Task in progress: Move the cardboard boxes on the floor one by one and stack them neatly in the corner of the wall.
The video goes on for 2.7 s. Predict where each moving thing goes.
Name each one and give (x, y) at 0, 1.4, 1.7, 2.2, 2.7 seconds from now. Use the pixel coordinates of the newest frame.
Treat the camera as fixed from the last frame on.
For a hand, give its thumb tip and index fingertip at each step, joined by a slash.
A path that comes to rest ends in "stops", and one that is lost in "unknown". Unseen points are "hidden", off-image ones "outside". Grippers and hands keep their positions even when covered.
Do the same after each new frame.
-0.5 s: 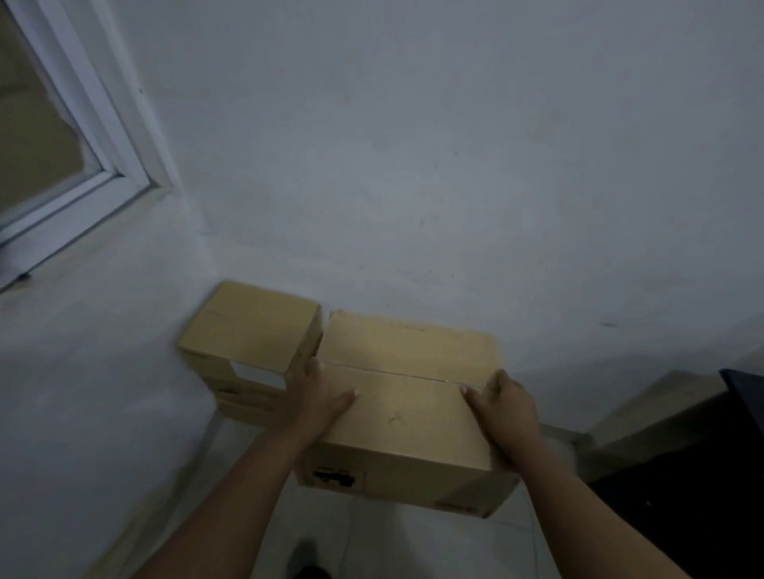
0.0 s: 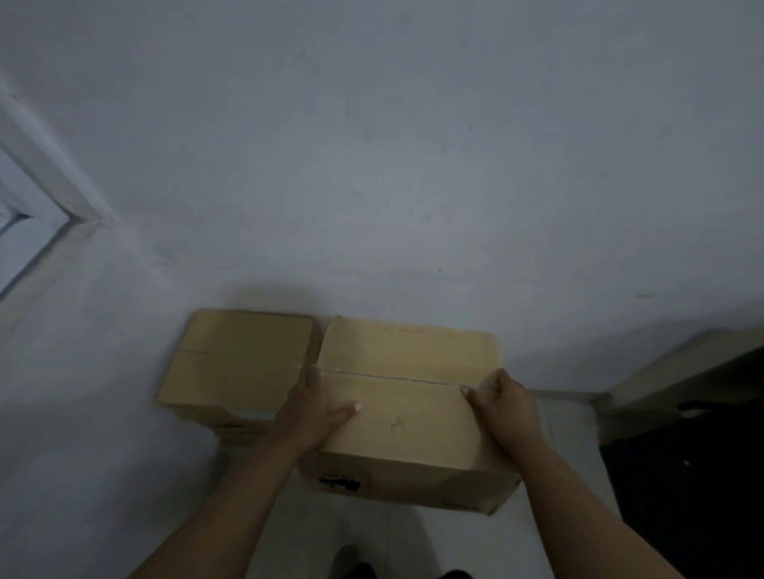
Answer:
brown cardboard box: (408, 406) (375, 379) (369, 377) stops
left hand: (360, 403)/(321, 370) (344, 394)/(323, 362) (338, 391)/(322, 367) (344, 380)/(324, 368) (337, 392)/(321, 367)
right hand: (464, 388)/(489, 393) (411, 383)/(433, 362) stops

